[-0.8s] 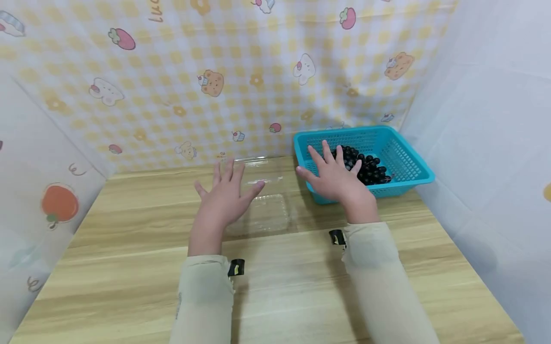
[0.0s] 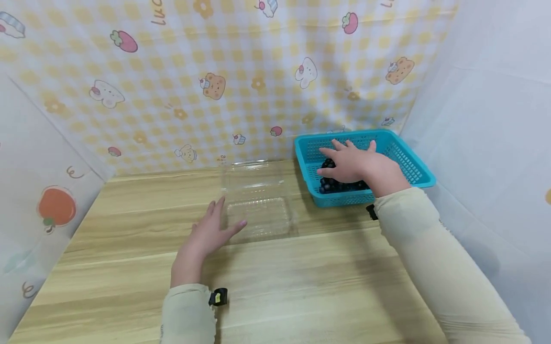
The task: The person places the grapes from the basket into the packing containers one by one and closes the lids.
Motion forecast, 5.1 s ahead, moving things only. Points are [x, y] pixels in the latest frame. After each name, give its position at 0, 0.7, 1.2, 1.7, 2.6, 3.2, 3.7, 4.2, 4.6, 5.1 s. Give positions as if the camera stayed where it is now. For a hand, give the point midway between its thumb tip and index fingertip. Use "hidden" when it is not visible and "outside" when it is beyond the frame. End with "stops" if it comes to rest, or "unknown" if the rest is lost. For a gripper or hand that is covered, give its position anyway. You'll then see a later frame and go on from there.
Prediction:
large bunch of black grapes: [331, 166] [331, 166] [331, 166] [354, 168] [354, 167] [353, 166] [356, 164] [355, 165] [353, 166] [357, 163]
right hand: [317, 160] [338, 157] [345, 152] [348, 156] [345, 157] [347, 158] [349, 158] [354, 163] [355, 164] [359, 158]

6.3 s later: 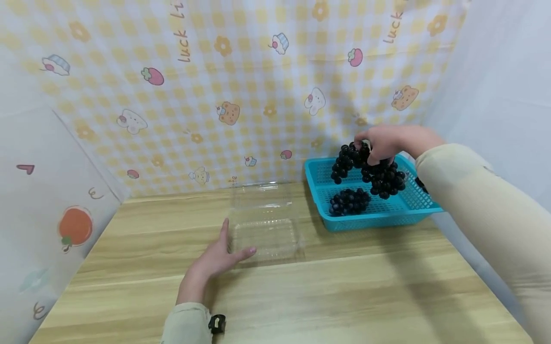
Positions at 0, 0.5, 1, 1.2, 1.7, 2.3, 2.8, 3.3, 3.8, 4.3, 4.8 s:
large bunch of black grapes: [368, 163] [358, 165] [345, 166] [340, 168] [331, 170] [313, 176] [299, 184] [283, 190] [274, 196] [273, 200] [268, 210]
right hand: [363, 155] [352, 156] [340, 160] [336, 162] [328, 165] [310, 168] [294, 177] [277, 187] [266, 191] [267, 198] [262, 207]

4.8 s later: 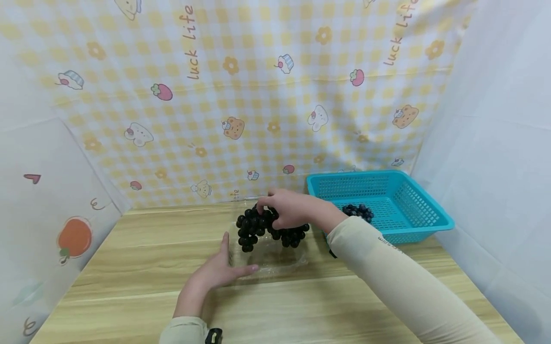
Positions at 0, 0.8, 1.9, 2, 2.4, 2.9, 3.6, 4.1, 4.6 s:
large bunch of black grapes: [270, 225] [262, 234] [261, 236] [260, 238] [262, 242] stops
right hand: [264, 221] [255, 230] [250, 227] [247, 231] [255, 241] [253, 241] [243, 245] [250, 239] [264, 240]

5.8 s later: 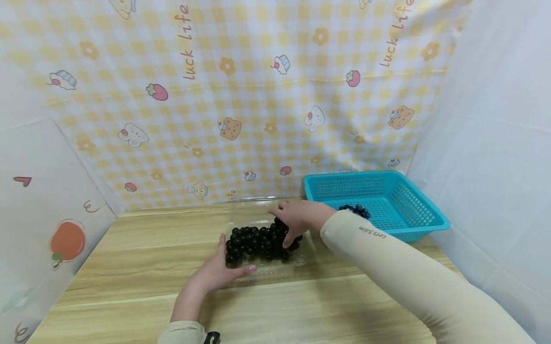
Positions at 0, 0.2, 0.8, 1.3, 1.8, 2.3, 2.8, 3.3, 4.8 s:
small bunch of blue-black grapes: [354, 211] [354, 211] [354, 211] [354, 211] [346, 221] stops
right hand: [270, 228] [276, 217] [316, 206] [339, 217] [343, 218] [343, 220] [341, 216] [339, 216] [344, 226]

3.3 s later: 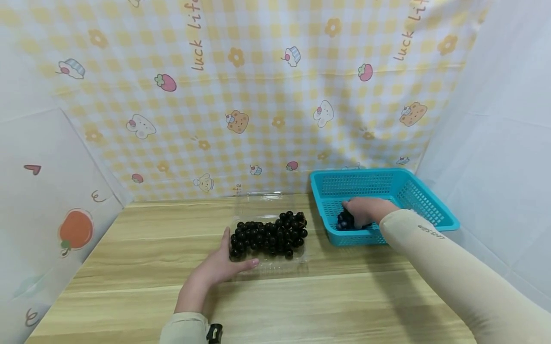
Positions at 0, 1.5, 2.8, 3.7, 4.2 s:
small bunch of blue-black grapes: [353, 221] [354, 220] [355, 212] [351, 195] [339, 200]
right hand: [346, 213] [350, 223] [348, 210] [345, 192] [331, 195]

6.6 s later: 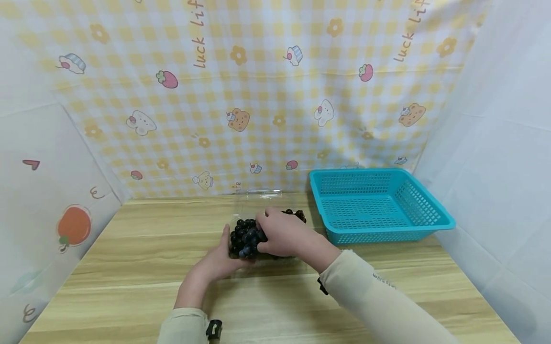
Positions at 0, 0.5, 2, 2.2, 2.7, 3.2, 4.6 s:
small bunch of blue-black grapes: [260, 243] [258, 243] [267, 244] [268, 245] stops
left hand: [236, 242] [236, 242] [237, 242] [237, 242] [237, 243] [237, 242] [245, 231]
right hand: [256, 240] [250, 240] [270, 249] [271, 248] [270, 253] [272, 252] [297, 206]

